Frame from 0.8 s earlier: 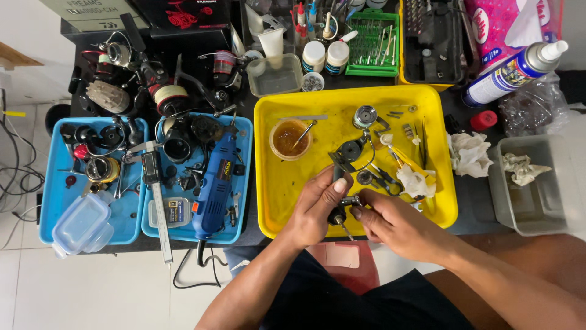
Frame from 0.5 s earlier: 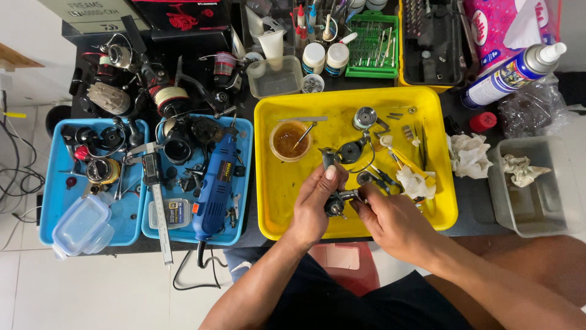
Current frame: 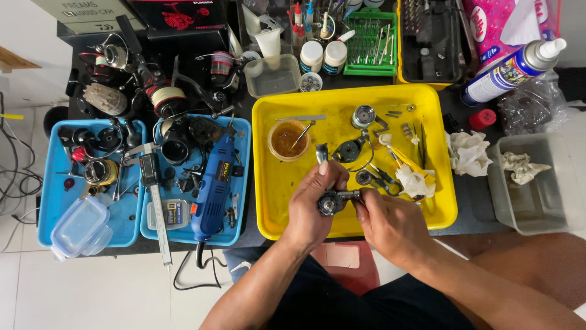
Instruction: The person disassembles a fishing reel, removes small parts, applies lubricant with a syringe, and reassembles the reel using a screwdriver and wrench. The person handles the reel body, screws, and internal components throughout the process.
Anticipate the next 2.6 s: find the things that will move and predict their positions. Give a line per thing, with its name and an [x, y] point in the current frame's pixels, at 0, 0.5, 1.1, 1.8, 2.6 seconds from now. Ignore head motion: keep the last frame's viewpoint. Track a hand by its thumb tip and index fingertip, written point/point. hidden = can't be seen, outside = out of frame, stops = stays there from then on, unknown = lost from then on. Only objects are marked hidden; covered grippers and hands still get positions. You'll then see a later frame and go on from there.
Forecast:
left hand: [326, 163]/[330, 186] [322, 161]/[323, 186] [330, 169]/[329, 192] [335, 168]/[337, 190] [317, 178]/[335, 165]
right hand: [355, 207]/[362, 200] [351, 205]/[359, 202] [354, 209]/[358, 213] [367, 187]/[356, 183] [354, 217]/[352, 194]

